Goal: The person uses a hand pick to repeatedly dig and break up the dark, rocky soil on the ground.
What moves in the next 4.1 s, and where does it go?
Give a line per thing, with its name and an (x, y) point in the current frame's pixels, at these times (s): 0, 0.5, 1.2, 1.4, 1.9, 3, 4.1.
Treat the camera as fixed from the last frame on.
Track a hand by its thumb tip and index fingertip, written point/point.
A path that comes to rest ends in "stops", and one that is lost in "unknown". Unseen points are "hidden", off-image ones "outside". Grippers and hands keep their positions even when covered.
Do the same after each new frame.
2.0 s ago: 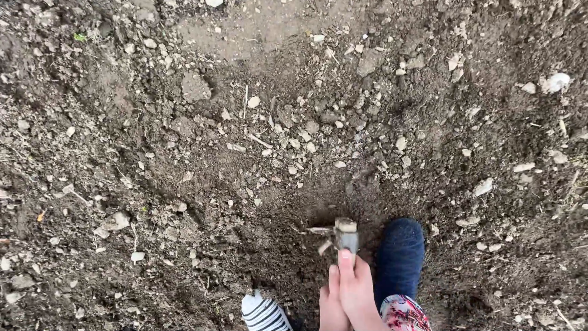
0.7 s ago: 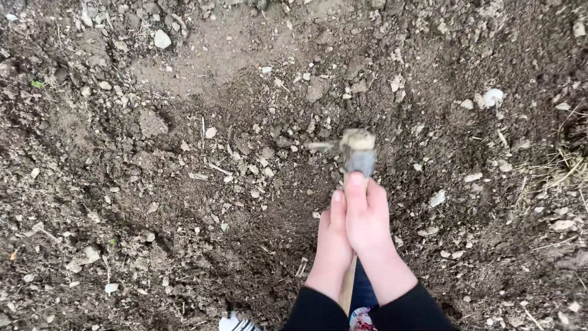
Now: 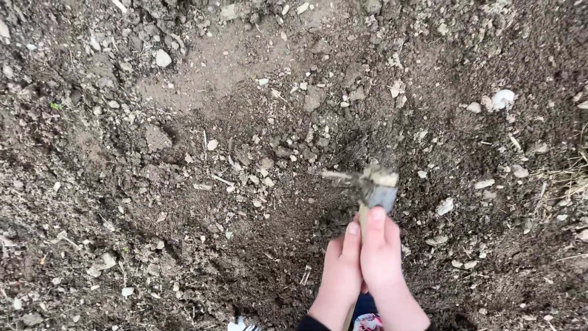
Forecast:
hand pick with wooden handle: (376, 197) (348, 223) (344, 122) (317, 208) (278, 165) (228, 194) (257, 217)
left hand: (356, 222)/(376, 252) (337, 245)/(348, 269) (330, 156)/(338, 187) (298, 233)/(319, 262) (263, 211)/(288, 226) (215, 224)/(250, 237) (268, 280)/(287, 276)
right hand: (375, 210)/(353, 230) (353, 230)/(335, 251) (339, 139)/(325, 169) (312, 216)/(306, 241) (261, 179)/(266, 207) (221, 204)/(223, 227) (237, 231)/(246, 246)

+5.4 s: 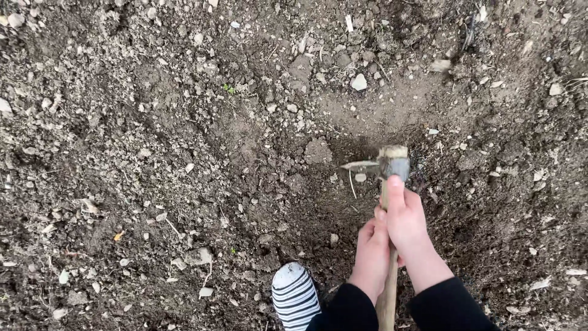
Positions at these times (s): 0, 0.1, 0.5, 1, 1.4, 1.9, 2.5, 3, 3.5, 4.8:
hand pick with wooden handle: (392, 171) (395, 189) (400, 198) (403, 191) (402, 199) (443, 107) (435, 160) (425, 215) (552, 109) (428, 208)
left hand: (384, 213)/(397, 230) (381, 226)/(394, 244) (384, 231)/(392, 252) (384, 221)/(399, 247) (389, 229)/(395, 251) (425, 157)/(433, 194) (429, 186)/(435, 206) (407, 239)/(413, 262) (468, 178)/(463, 203) (413, 228)/(421, 257)
right hand: (397, 178)/(380, 206) (394, 196)/(381, 224) (404, 203)/(383, 226) (406, 194)/(386, 221) (401, 201)/(384, 219) (447, 114)/(413, 147) (444, 167)/(417, 193) (447, 201)/(419, 222) (581, 111)/(524, 139) (466, 198)/(432, 216)

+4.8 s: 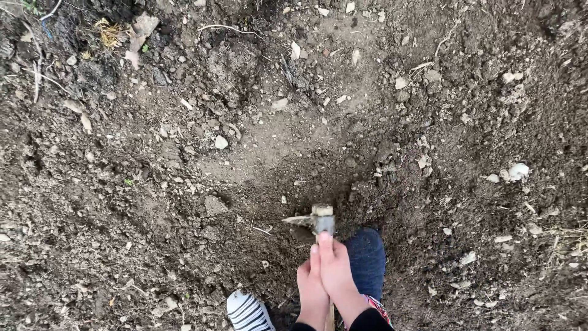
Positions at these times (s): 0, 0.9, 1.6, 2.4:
hand pick with wooden handle: (322, 225) (331, 253) (224, 161) (184, 142)
left hand: (316, 245)/(330, 268) (308, 268)/(328, 282) (231, 188)/(242, 213) (185, 163)/(200, 178)
right hand: (340, 215)/(326, 232) (330, 266)/(320, 274) (222, 169)/(220, 191) (185, 160)/(193, 176)

